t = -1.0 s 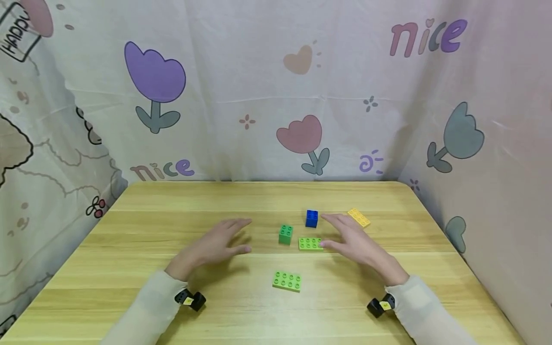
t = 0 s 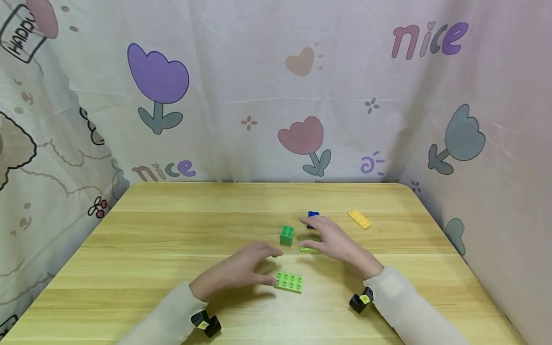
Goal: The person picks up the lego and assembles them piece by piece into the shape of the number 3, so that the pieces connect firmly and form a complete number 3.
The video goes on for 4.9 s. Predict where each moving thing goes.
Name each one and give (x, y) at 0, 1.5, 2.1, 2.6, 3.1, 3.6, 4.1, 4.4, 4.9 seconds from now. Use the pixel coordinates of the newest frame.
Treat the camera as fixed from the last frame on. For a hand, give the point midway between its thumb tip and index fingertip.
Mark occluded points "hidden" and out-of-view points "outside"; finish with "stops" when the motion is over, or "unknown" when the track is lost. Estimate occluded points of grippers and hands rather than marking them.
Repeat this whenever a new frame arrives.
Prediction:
green 2x2 lego brick: (287, 236) (287, 235) (287, 237) (288, 236) (292, 239) (295, 246) (298, 253) (295, 261) (294, 266)
left hand: (275, 271) (280, 284) (280, 284) (281, 280) stops
right hand: (294, 233) (281, 236) (281, 236) (282, 234) (285, 238) (289, 245) (292, 255) (290, 261) (288, 268)

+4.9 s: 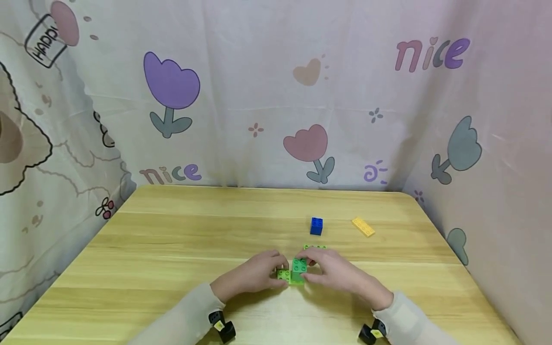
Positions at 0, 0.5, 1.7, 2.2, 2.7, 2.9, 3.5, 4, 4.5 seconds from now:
left hand: (282, 283) (282, 283) (282, 283) (282, 283) (282, 284) (282, 283) (283, 283) (288, 277) (292, 274)
right hand: (293, 272) (291, 273) (293, 274) (292, 278) (293, 277) (292, 277) (295, 273) (298, 270) (310, 252)

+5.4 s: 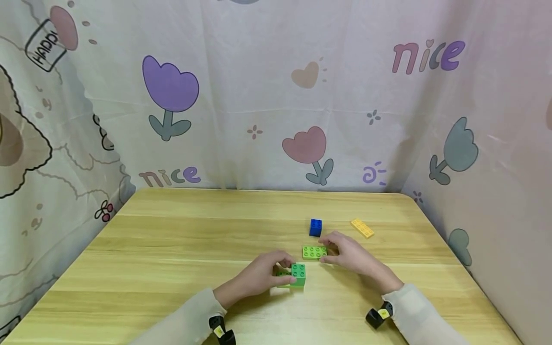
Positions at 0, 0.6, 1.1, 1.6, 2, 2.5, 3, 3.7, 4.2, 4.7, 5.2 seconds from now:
lime green flat 2x4 lego plate: (315, 253) (315, 253) (315, 253) (315, 253) (315, 250) (314, 248) (309, 250) (302, 262) (299, 266) (294, 269) (291, 270)
right hand: (315, 253) (313, 256) (314, 256) (314, 255) (314, 253) (314, 251) (309, 254) (302, 266) (299, 270) (294, 273) (291, 273)

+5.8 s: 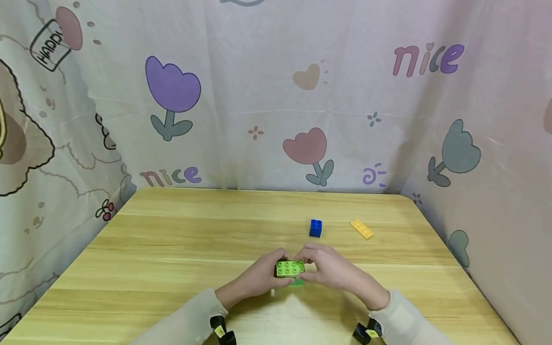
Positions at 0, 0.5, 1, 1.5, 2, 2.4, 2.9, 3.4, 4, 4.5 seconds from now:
right hand: (290, 274) (292, 276) (292, 277) (292, 276) (292, 276) (292, 275) (290, 274) (291, 264) (305, 240) (309, 230)

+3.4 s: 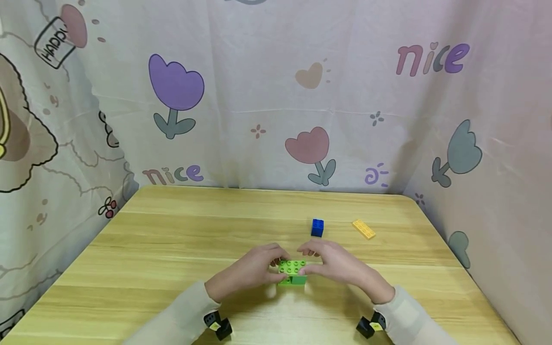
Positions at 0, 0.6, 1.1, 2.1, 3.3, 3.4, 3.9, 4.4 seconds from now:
blue 2x2 lego brick: (317, 228) (317, 228) (317, 228) (317, 228) (318, 230) (318, 232) (318, 236) (316, 240)
right hand: (293, 264) (307, 240) (311, 230) (311, 224) (311, 229) (310, 230) (310, 236) (308, 241)

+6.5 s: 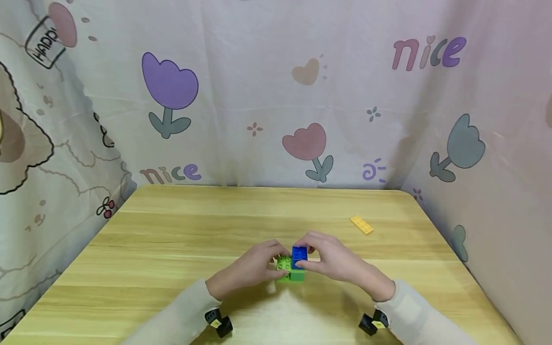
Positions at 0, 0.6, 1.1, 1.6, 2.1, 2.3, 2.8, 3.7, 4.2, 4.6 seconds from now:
right hand: (290, 260) (290, 262) (290, 262) (290, 261) (292, 261) (295, 261) (297, 260) (301, 257) (319, 237) (334, 229)

